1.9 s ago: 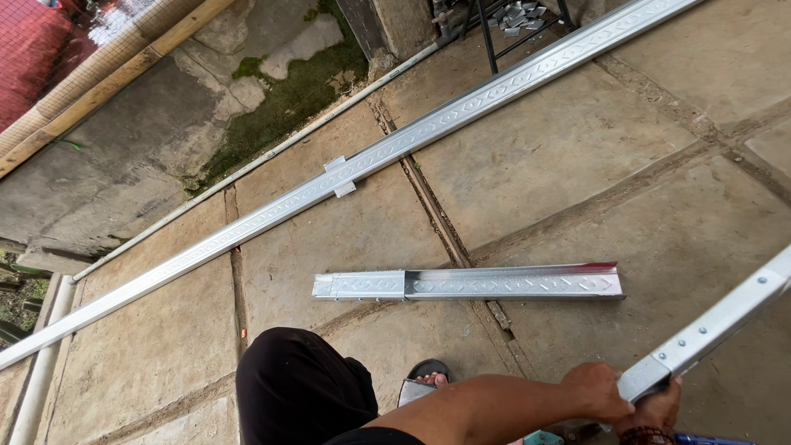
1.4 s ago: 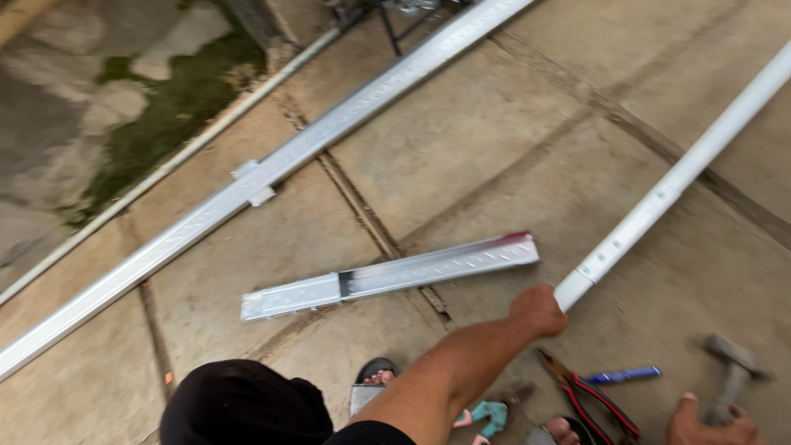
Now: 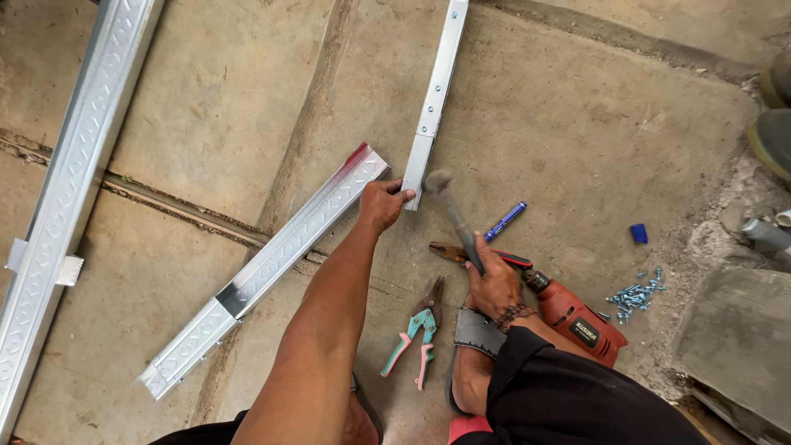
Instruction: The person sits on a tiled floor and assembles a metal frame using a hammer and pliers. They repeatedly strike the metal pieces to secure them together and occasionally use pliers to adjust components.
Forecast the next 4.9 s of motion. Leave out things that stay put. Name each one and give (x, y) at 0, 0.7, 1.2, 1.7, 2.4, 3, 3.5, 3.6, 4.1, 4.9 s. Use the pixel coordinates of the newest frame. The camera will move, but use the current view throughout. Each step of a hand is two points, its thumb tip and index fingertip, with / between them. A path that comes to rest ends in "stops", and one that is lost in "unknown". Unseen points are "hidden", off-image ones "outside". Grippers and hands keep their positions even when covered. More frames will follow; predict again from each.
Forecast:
long metal channel with screwed splice: (441, 72) (445, 69) (480, 61) (484, 64) (488, 49) (484, 49) (490, 37) (486, 42) (490, 28) (492, 34)
hammer: (461, 227) (468, 222) (520, 218) (523, 220) (521, 219) (529, 216) (529, 225) (530, 222) (528, 221) (536, 209)
left hand: (418, 189)/(411, 174) (424, 184)/(413, 175) (473, 169)/(463, 167) (476, 170)/(466, 169) (483, 162)/(470, 159) (474, 165)/(464, 166) (479, 164)/(466, 164) (480, 163)/(471, 168) stops
right hand: (462, 251)/(475, 213) (466, 243)/(478, 201) (501, 248)/(520, 210) (508, 245)/(526, 210) (511, 236)/(528, 200) (518, 242)/(536, 208) (519, 249)/(534, 216) (522, 249)/(539, 214) (517, 244)/(532, 208) (525, 235)/(541, 202)

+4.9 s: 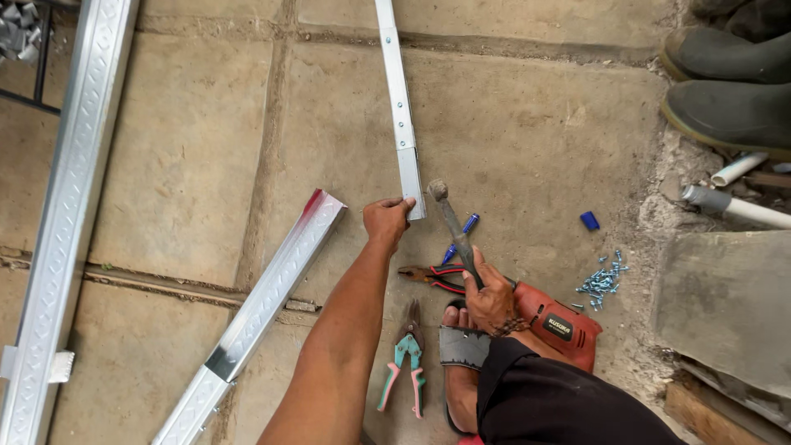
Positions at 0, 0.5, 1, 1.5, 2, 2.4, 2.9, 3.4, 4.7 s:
long metal channel with screwed splice: (397, 84) (395, 74) (394, 80) (389, 67) (374, 73) (373, 87) (369, 102) (355, 100) (349, 207)
hammer: (457, 232) (453, 237) (457, 226) (483, 222) (532, 189) (522, 198) (521, 201) (521, 223) (521, 223)
left hand: (415, 193)/(409, 197) (414, 193)/(407, 199) (413, 193)/(409, 201) (400, 195)/(398, 194) (382, 202)/(383, 204) (379, 221)/(382, 223) (372, 254)/(345, 247) (393, 257)/(351, 243) (369, 383)/(318, 353)
right hand: (457, 257)/(466, 224) (459, 263)/(466, 233) (461, 260)/(471, 229) (485, 252)/(499, 225) (533, 218)/(546, 190) (526, 227)/(536, 197) (516, 233)/(535, 207) (443, 230)/(452, 208) (360, 270)/(362, 236)

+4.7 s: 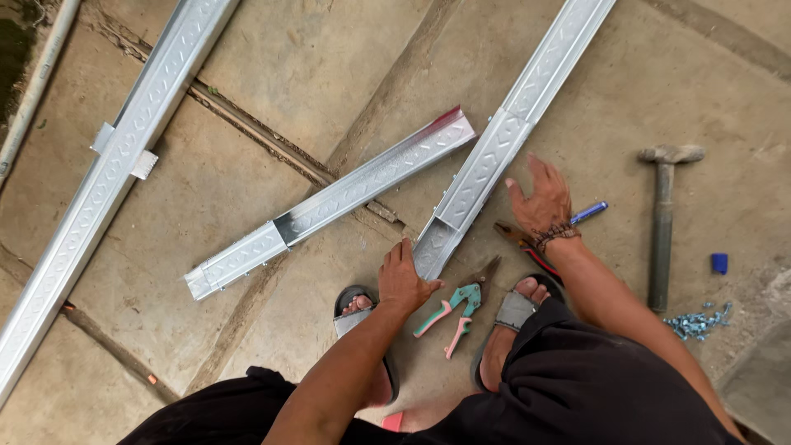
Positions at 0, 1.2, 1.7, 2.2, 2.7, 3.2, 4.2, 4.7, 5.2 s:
long metal channel with screwed splice: (519, 109) (506, 115) (510, 107) (521, 145) (526, 134) (513, 151) (603, 82) (617, 210) (667, 276)
left hand: (440, 287)/(404, 240) (411, 270)/(405, 247) (432, 274)/(410, 231) (414, 313)/(393, 266) (414, 309)/(394, 265) (382, 330)/(369, 279) (190, 380)/(232, 287) (282, 395)/(284, 330) (254, 399)/(269, 343)
right hand: (504, 176)/(525, 142) (457, 217)/(458, 177) (452, 220)/(455, 184) (528, 135)/(548, 97) (553, 112)/(580, 97) (564, 109)/(541, 119) unknown

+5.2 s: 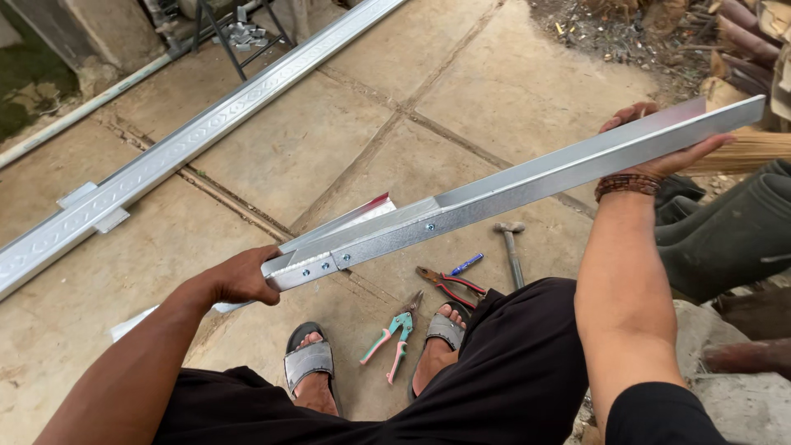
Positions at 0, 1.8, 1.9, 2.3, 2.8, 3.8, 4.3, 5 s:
long metal channel with screwed splice: (507, 192) (375, 193) (379, 178) (378, 175) (375, 205) (313, 185) (304, 179) (295, 183)
red and black pliers: (447, 284) (447, 284) (447, 284) (447, 284) (447, 284) (440, 285) (435, 278) (433, 138)
left hand: (272, 298)/(284, 267) (338, 241)/(312, 191) (344, 230)/(325, 206) (325, 238)/(306, 238) (329, 272)/(318, 246) (293, 225)/(296, 213) (286, 223)/(292, 206) (279, 234)/(276, 207)

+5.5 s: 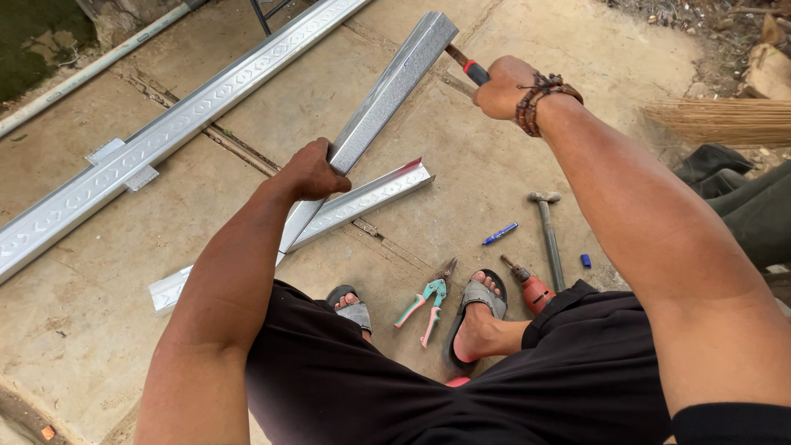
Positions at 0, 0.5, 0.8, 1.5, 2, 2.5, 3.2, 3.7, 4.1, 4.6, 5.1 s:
long metal channel with screwed splice: (358, 133) (369, 124) (372, 104) (374, 119) (365, 110) (369, 115) (366, 114) (361, 116) (373, 118) (361, 111) (347, 101)
red and black pliers: (475, 70) (459, 60) (456, 56) (477, 89) (491, 111) (452, 92) (440, 76) (450, 97) (457, 95) (436, 117) (484, 104)
left hand: (346, 188)/(333, 161) (389, 165)/(342, 104) (380, 131)/(352, 78) (376, 149)/(372, 116) (372, 136)/(365, 100) (381, 136)/(363, 99) (377, 133)/(354, 94) (368, 144)/(367, 111) (381, 141)/(373, 101) (371, 137)/(363, 100) (363, 124)/(346, 83)
right hand: (482, 97)/(495, 102) (469, 83)/(479, 96) (470, 81)/(482, 80) (489, 111)/(489, 102) (493, 133)/(494, 137) (471, 120)/(469, 114) (455, 107)/(459, 106) (465, 125)/(464, 111) (471, 127)/(471, 127) (429, 135)/(432, 139) (482, 125)/(474, 112)

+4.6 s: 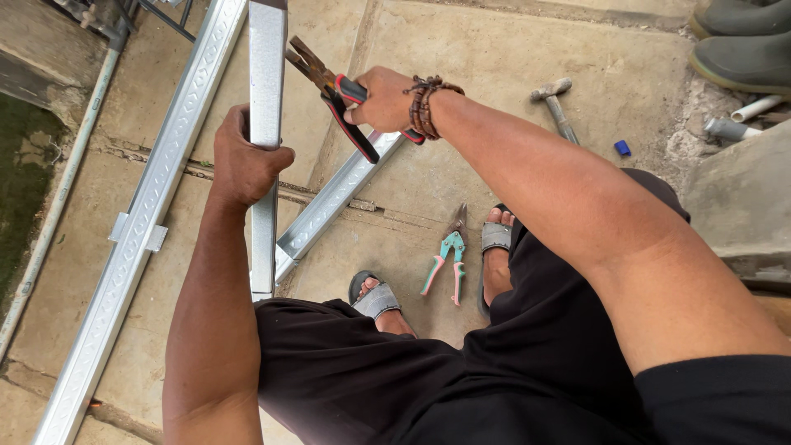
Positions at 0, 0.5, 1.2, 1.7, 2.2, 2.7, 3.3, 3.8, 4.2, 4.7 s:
long metal channel with screwed splice: (265, 130) (244, 128) (250, 135) (262, 143) (265, 140) (270, 138) (273, 140) (277, 143) (280, 142) (288, 147)
red and black pliers: (345, 96) (372, 73) (397, 73) (341, 82) (329, 74) (337, 73) (361, 79) (363, 54) (364, 51) (369, 60)
left hand: (286, 154)/(263, 115) (270, 147)/(236, 108) (276, 158)/(239, 114) (303, 164)/(253, 122) (306, 161)/(253, 118) (296, 158)/(256, 117) (285, 165)/(279, 130) (296, 167)/(276, 120) (296, 169)/(277, 121) (301, 172)/(283, 126)
right hand: (347, 120)/(357, 119) (381, 98)/(368, 84) (412, 104)/(391, 96) (365, 113)/(369, 93) (354, 106)/(356, 76) (362, 112)/(375, 79) (388, 100)/(383, 76) (402, 80)/(395, 59) (400, 83)/(401, 52) (393, 82)/(396, 66)

